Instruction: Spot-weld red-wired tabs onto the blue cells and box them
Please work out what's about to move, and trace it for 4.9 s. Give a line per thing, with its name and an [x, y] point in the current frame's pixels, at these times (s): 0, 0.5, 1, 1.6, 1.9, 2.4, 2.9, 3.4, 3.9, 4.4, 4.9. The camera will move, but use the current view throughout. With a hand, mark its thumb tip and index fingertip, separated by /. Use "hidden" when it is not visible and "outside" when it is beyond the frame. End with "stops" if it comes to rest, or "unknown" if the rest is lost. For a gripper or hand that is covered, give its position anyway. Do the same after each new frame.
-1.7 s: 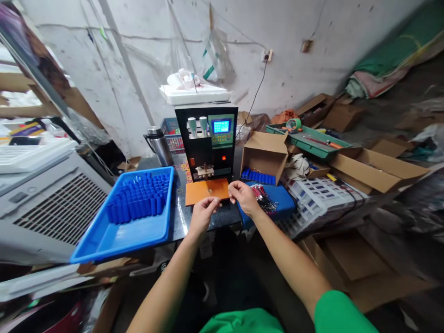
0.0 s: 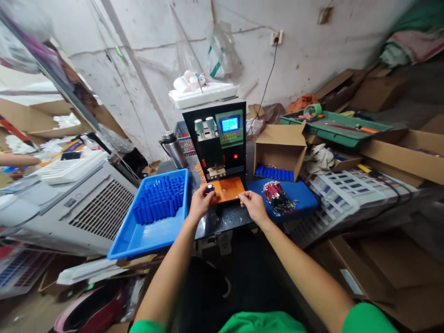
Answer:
blue cylindrical battery cell: [209, 190] [219, 184] [218, 184] [218, 184] [219, 184] [219, 185] [221, 185] [222, 184] [222, 183] [223, 191] [219, 184]
red-wired metal tab: [237, 198] [228, 183] [222, 179] [220, 179] [222, 180] [224, 183] [226, 181] [227, 183] [226, 188] [227, 184] [224, 183]
left hand: [215, 191]/[215, 187] [225, 185]/[224, 181] [224, 185]/[223, 178] [223, 185]/[224, 180] [224, 185]/[224, 180] [224, 185]/[224, 180] [217, 194]/[216, 195] [220, 191]/[221, 193] [223, 190]/[224, 189] [227, 195]/[227, 185] [225, 184]/[225, 183]
right hand: [239, 194]/[240, 197] [231, 178]/[232, 182] [222, 177]/[222, 181] [221, 177]/[221, 180] [221, 177]/[221, 180] [226, 181]/[228, 185] [227, 181]/[230, 186] [228, 182]/[230, 188] [228, 182]/[231, 185] [230, 179]/[232, 184] [228, 178]/[231, 184]

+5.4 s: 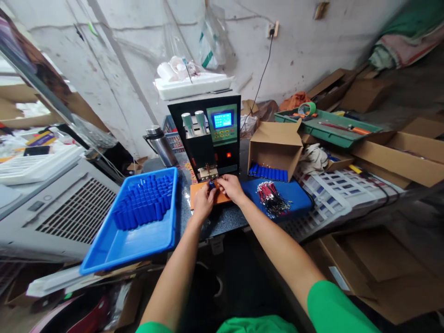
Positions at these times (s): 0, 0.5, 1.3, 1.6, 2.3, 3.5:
blue cylindrical battery cell: [211, 186] [211, 187] [212, 188] [212, 187] [222, 185] [217, 192]
right hand: [215, 178]/[219, 183] [212, 179]/[216, 183] [211, 179]/[215, 183] [212, 178]/[217, 185] [220, 185]/[222, 182] [214, 193]/[216, 192]

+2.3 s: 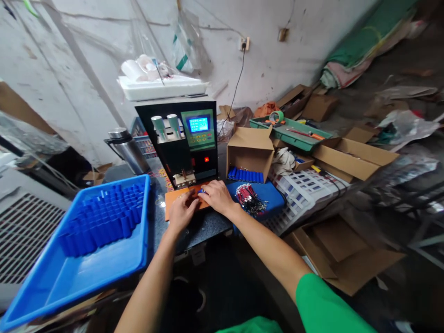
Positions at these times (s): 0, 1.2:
blue cylindrical battery cell: [202, 192] [197, 200]
right hand: [199, 193]/[202, 190] [193, 202]/[195, 201]

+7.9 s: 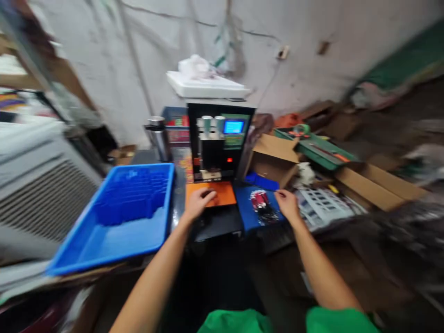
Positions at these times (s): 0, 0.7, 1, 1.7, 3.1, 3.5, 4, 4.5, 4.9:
red-wired metal tab: hidden hidden hidden [253, 197] [235, 209] [236, 212] [232, 210] [212, 218] [215, 200]
left hand: [219, 191]/[218, 192] [220, 191]/[218, 190] [220, 191]/[218, 191] [234, 203]/[232, 199] [231, 210]/[232, 210] [236, 214]/[236, 220] [231, 213]/[230, 215] [207, 216]/[206, 218] [155, 217]/[152, 206]
right hand: [271, 189]/[271, 188] [254, 196]/[253, 196] [255, 197]/[253, 195] [257, 185]/[256, 188] [239, 196]/[239, 199] [240, 196]/[239, 199] [234, 200]/[232, 203] [217, 214]/[218, 216] [214, 199]/[216, 202]

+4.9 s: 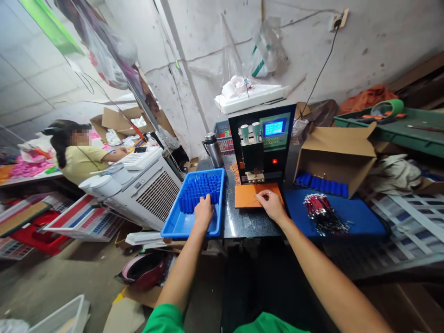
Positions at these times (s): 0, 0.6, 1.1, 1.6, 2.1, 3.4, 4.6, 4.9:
red-wired metal tab: [257, 194] [265, 190] [264, 184] [258, 178] [257, 180] [257, 179] [264, 181] [261, 187]
blue cylindrical battery cell: [206, 198] [233, 187] [255, 184] [255, 182] [254, 183] [255, 183] [259, 185] [259, 185]
left hand: [211, 205]/[209, 197] [240, 189]/[235, 182] [263, 187]/[260, 184] [262, 186]/[260, 181] [263, 186]/[260, 180] [263, 185]/[260, 181] [258, 199]/[258, 199] [257, 196]/[256, 196]
right hand: [255, 193]/[259, 197] [267, 184]/[268, 187] [266, 182]/[267, 185] [258, 179]/[257, 183] [257, 179]/[257, 183] [258, 179]/[258, 181] [264, 181]/[270, 188] [261, 187]/[264, 190]

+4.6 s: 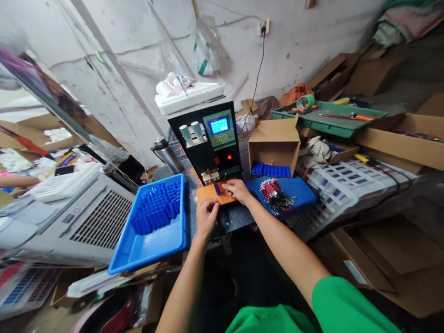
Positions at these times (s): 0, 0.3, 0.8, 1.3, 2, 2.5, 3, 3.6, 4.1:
red-wired metal tab: [221, 184] [220, 191] [217, 195] [224, 188] [219, 185] [219, 185] stops
left hand: [219, 203]/[220, 202] [218, 201]/[218, 200] [216, 197]/[214, 194] [219, 196]/[218, 191] [220, 189]/[218, 183] stops
right hand: [221, 184]/[228, 190] [219, 191]/[223, 192] [218, 193]/[222, 195] [225, 185]/[230, 189] [221, 183]/[227, 188] [220, 180]/[224, 184] [216, 182]/[219, 185] stops

